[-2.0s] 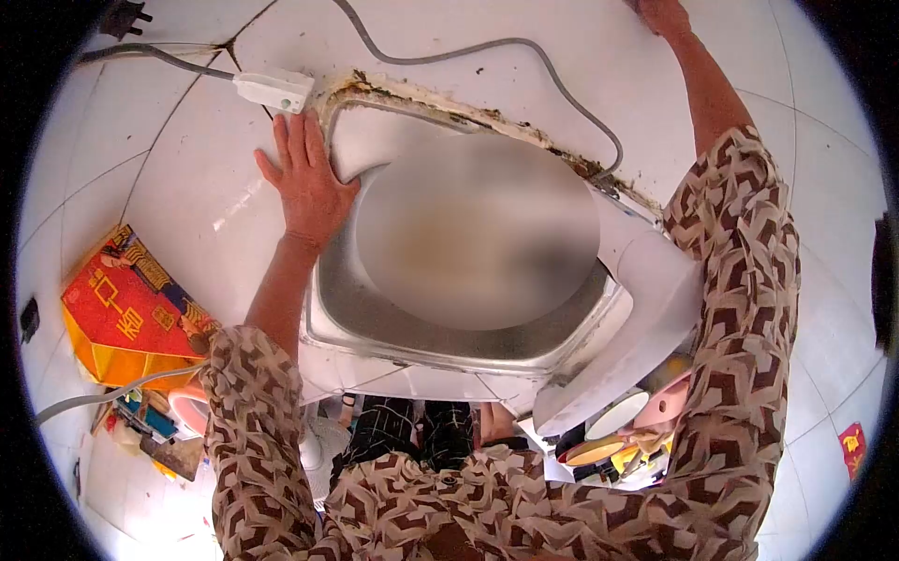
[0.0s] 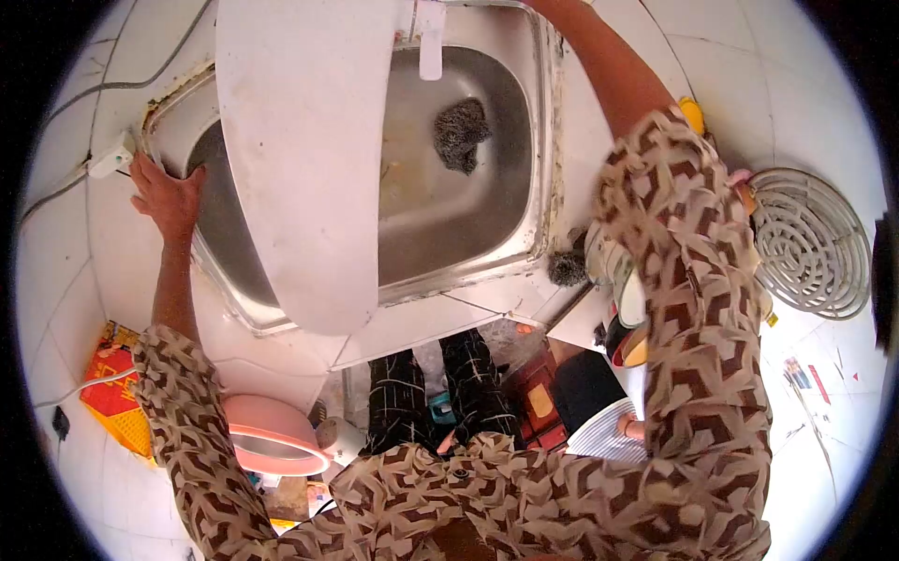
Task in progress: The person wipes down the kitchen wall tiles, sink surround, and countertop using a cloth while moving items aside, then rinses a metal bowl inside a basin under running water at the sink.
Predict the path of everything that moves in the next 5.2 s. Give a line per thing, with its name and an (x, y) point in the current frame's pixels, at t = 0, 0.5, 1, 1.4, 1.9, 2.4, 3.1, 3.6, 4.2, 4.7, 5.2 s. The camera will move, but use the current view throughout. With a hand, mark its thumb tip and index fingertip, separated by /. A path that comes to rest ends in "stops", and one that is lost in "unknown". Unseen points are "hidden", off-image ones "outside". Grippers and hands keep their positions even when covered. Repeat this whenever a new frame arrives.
grey-brown cleaning cloth: hidden (571, 93) (566, 184) (404, 245) (240, 44) outside (159, 47) (129, 110) (104, 124) (111, 167) (121, 206)
white inline plug box on grey cable: (111, 158) (111, 158) (111, 158) (111, 158) (111, 158) (111, 158) (111, 158) (129, 158) (146, 217) (121, 187) (155, 247)
left hand: (192, 169)/(146, 155) (199, 160)/(147, 151) (201, 155)/(146, 148) (203, 191)/(154, 187) (199, 195)/(146, 184) unknown
right hand: outside (574, 143)/(577, 116) (565, 233)/(571, 219) (416, 270)/(413, 240) (251, 61)/(269, 13) (211, 38)/(234, 9) (152, 48)/(151, 33) (147, 103)/(133, 109) (108, 118)/(89, 117) (111, 161)/(100, 162) (155, 217)/(141, 217)

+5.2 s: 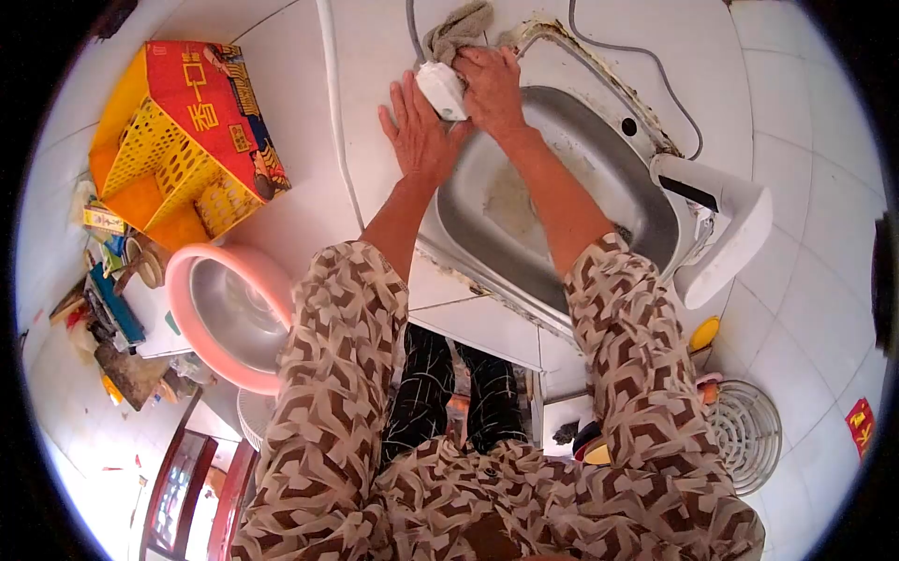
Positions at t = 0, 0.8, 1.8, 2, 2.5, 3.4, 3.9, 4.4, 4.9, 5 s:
grey-brown cleaning cloth: (458, 31) (506, 45) hidden hidden (333, 196) (321, 216) (416, 263) (502, 296) (615, 295) (618, 291)
white inline plug box on grey cable: (442, 91) hidden hidden (673, 83) stops
left hand: (472, 122)/(412, 77) (457, 9)/outside (327, 238)/(301, 221) (324, 243)/(296, 226) (325, 241)/(294, 222) (329, 237)/(294, 224) (340, 236)/(317, 216) (352, 239)/(329, 220) (414, 180)/(395, 160) (428, 168)/(415, 148)
right hand: (467, 78)/(455, 60) (519, 67)/(514, 46) (389, 4)/outside outside (374, 192)/(349, 190) (374, 246)/(357, 248) (455, 316)/(443, 312) (528, 345)/(523, 335) (600, 337)/(608, 322) (592, 324)/(601, 309)

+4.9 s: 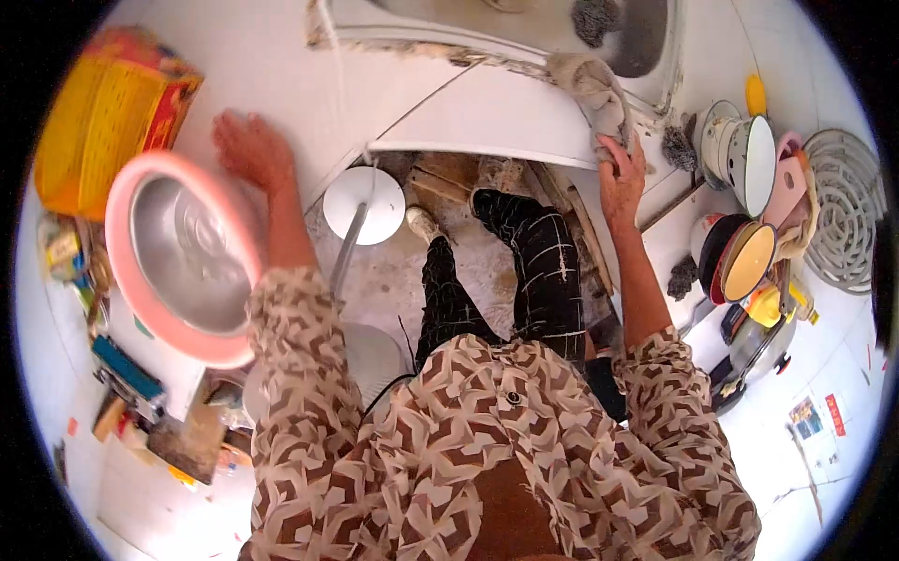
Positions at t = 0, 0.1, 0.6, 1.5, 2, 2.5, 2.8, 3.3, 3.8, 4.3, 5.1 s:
grey-brown cleaning cloth: (593, 95) (592, 87) (477, 83) (392, 130) (594, 132) (646, 164) (642, 181) (616, 184) (621, 170) (573, 86) (650, 131)
white power cord: (337, 63) (337, 63) (369, 27) hidden hidden hidden hidden hidden hidden hidden hidden
pink basin with nested steel bowl: (183, 259) (183, 259) (183, 259) (220, 143) (227, 128) outside outside outside outside stops
left hand: (252, 114)/(226, 112) (266, 94)/(246, 88) (390, 124)/(400, 125) (194, 231)/(188, 235) (204, 221)/(212, 213) outside outside outside outside/(529, 4) (560, 46)/(569, 50) (414, 81)/(429, 74)
right hand: (606, 161)/(604, 134) (584, 147)/(584, 122) (485, 105)/(478, 91) (417, 120)/(392, 107) (630, 157)/(619, 118) (668, 206)/(663, 171) (662, 222)/(665, 189) (639, 224)/(637, 184) (656, 201)/(641, 162) (595, 100)/(590, 82) (674, 136)/(670, 117)

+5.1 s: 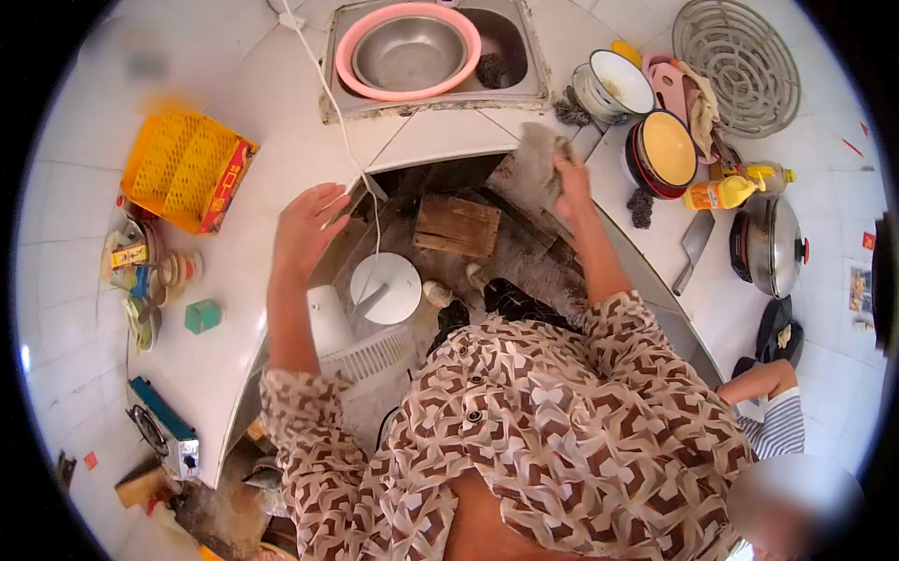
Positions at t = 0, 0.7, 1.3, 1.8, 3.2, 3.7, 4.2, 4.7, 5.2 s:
grey-brown cleaning cloth: (538, 161) (523, 142) (502, 185) (390, 224) (508, 25) outside (492, 34) (576, 25) (533, 79)
left hand: (318, 189)/(334, 187) (247, 326)/(258, 308) (258, 368)/(268, 349) (296, 395)/(305, 380) (368, 417)/(371, 410) (332, 411)/(337, 399) (278, 347)/(287, 338) (273, 376)/(281, 370) (256, 337)/(266, 333)
right hand: (554, 150)/(549, 140) (526, 162)/(524, 145) (512, 196)/(509, 186) (435, 187)/(413, 187) (475, 66)/(475, 33) outside (473, 102)/(467, 67) (539, 24)/(562, 20) (521, 69)/(521, 62)

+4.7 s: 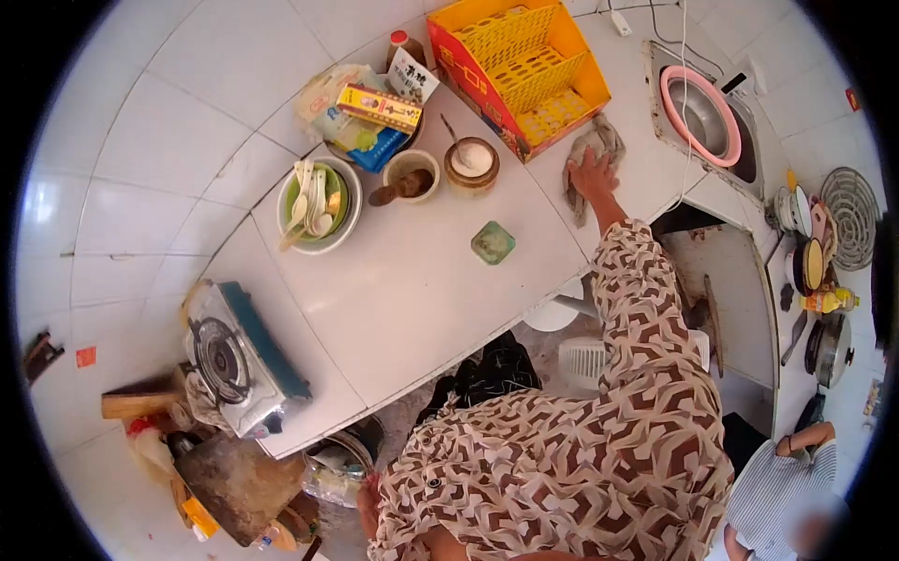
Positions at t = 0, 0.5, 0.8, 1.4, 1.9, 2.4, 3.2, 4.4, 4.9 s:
grey-brown cleaning cloth: (594, 157) (572, 223) (534, 216) stops
long yellow carton: (379, 107) (379, 107) (379, 107) (400, 34) (456, 38) (462, 63) stops
cream and blue food bag: (351, 121) (351, 121) (351, 121) (351, 121) (351, 121) (347, 135) (338, 124) (477, 16) (474, 29)
left hand: (367, 474)/(375, 470) (357, 443)/(365, 441) (370, 466)/(379, 463) (398, 492)/(408, 489) (411, 496)/(421, 491) (413, 503)/(421, 496) (414, 494)/(425, 488) (394, 466)/(399, 456) (387, 467)/(401, 458)
right hand: (568, 162)/(588, 147) (562, 214)/(563, 204) (386, 117)/(392, 94) (394, 42)/(408, 11) (449, 54)/(457, 35) (356, 119)/(332, 110) (350, 96)/(351, 94) outside (461, 10)/(435, 5)

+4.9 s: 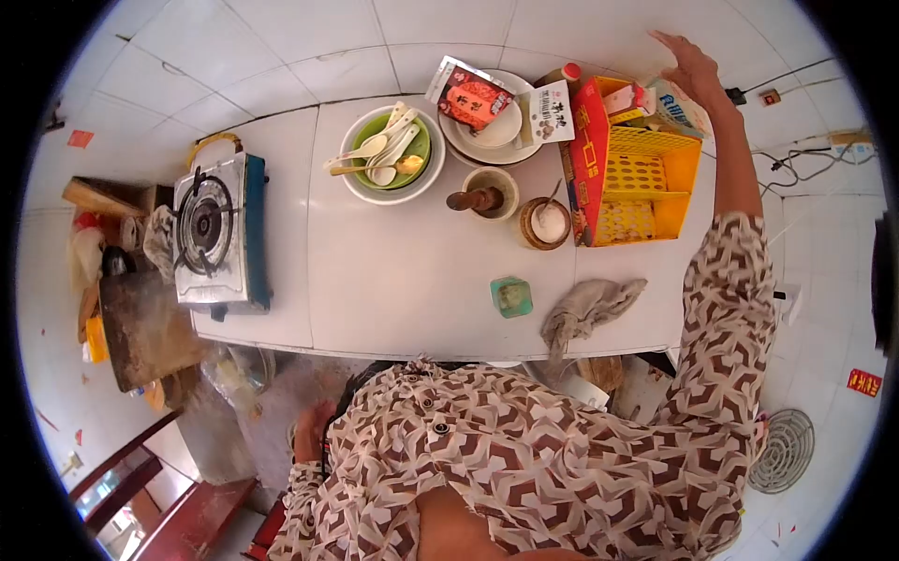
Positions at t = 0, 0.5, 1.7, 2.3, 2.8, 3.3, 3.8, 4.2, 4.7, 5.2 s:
red seasoning packet: (471, 97) (464, 102) (652, 163) (640, 161) (630, 159) stops
white seasoning packet with black lettering: (548, 114) (548, 114) (548, 114) (548, 114) (547, 99) (707, 177) (664, 159) (664, 160) (652, 170) (652, 170)
left hand: (309, 410)/(323, 402) (304, 429)/(316, 419) (316, 409)/(323, 405) (317, 411)/(322, 401) (310, 411)/(324, 405) (310, 399)/(324, 395) (311, 407)/(323, 405) (311, 412)/(323, 409) (316, 403)/(329, 401) (316, 412)/(330, 410)
right hand: (675, 62)/(660, 34) (464, 88)/(463, 70) (665, 151)/(662, 149) (620, 139)/(612, 119) (557, 111)/(566, 103) (713, 183)/(716, 182) (675, 147)/(684, 144) (674, 145)/(685, 153) (533, 244)/(558, 207) (535, 253)/(560, 214)

